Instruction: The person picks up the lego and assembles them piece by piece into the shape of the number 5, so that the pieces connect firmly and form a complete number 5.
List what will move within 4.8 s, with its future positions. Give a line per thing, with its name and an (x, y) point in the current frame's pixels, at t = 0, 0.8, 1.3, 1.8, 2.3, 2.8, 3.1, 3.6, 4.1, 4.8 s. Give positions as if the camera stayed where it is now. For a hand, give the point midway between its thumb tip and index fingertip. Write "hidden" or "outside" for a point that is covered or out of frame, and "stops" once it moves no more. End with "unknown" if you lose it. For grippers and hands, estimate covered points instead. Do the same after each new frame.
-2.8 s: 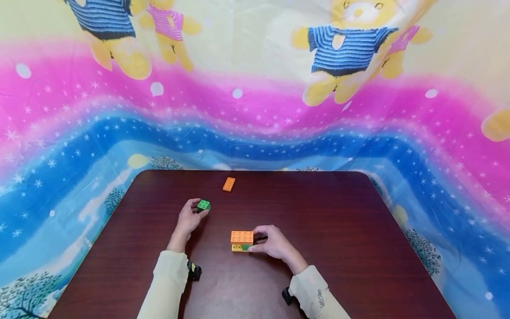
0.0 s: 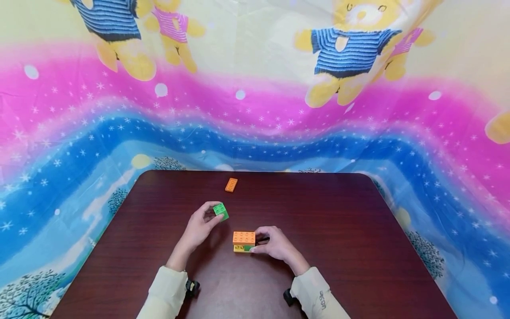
green square lego brick: (221, 212) (229, 223) (233, 228) (235, 230) (237, 231) stops
left hand: (225, 211) (234, 223) (238, 227) (240, 230) (242, 231) stops

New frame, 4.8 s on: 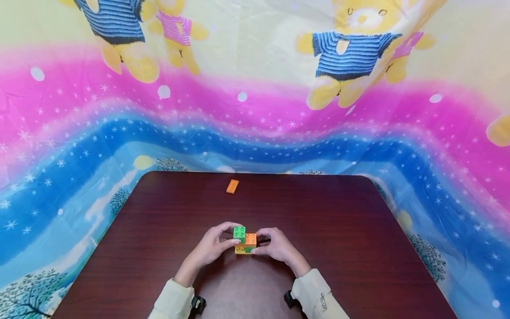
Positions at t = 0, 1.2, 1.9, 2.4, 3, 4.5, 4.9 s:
left hand: (244, 236) (244, 236) (244, 236) (245, 235) (244, 233) (234, 180) (237, 185)

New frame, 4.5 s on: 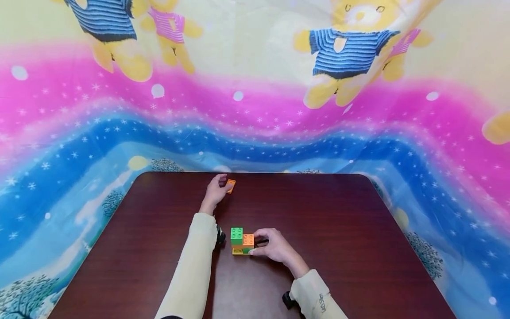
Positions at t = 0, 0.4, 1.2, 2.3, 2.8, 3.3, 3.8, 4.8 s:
flat orange lego plate: (230, 185) (232, 185) (231, 186) (228, 188) (227, 194) (223, 199) (217, 207) (214, 218)
left hand: (231, 180) (234, 185) (232, 186) (229, 187) (227, 194) (223, 200) (218, 206) (219, 214)

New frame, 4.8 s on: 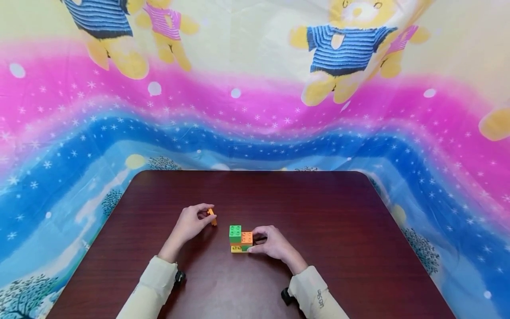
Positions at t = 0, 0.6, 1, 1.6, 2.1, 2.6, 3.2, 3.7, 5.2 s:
flat orange lego plate: (212, 216) (216, 217) (218, 217) (221, 222) (221, 222) (220, 223) (222, 223) (220, 219) (229, 218)
left hand: (217, 213) (221, 214) (223, 215) (226, 223) (225, 223) (220, 224) (221, 225) (219, 222) (228, 221)

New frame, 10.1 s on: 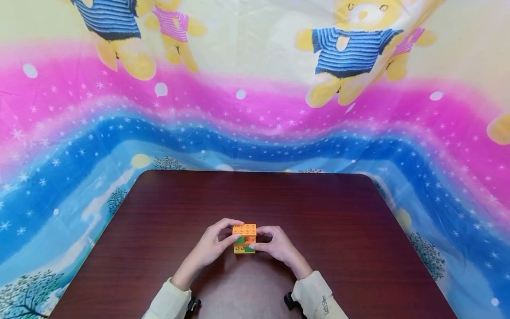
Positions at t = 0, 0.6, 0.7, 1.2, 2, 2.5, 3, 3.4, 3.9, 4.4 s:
green square lego brick: (240, 240) (240, 240) (240, 240) (240, 240) (240, 240) (240, 240) (240, 237) (240, 230) (240, 224) (240, 217)
flat orange lego plate: (245, 229) (244, 230) (244, 230) (244, 230) (244, 230) (243, 229) (244, 227) (244, 220) (244, 213) (245, 208)
orange, green and yellow lego stack: (245, 246) (245, 246) (245, 246) (245, 247) (245, 246) (244, 246) (245, 245) (245, 242) (245, 240) (245, 236)
left hand: (245, 231) (244, 231) (245, 231) (244, 231) (244, 231) (244, 231) (244, 227) (243, 218) (240, 213) (240, 211)
right hand: (251, 241) (251, 242) (251, 241) (251, 241) (251, 241) (250, 241) (251, 239) (251, 234) (252, 231) (252, 228)

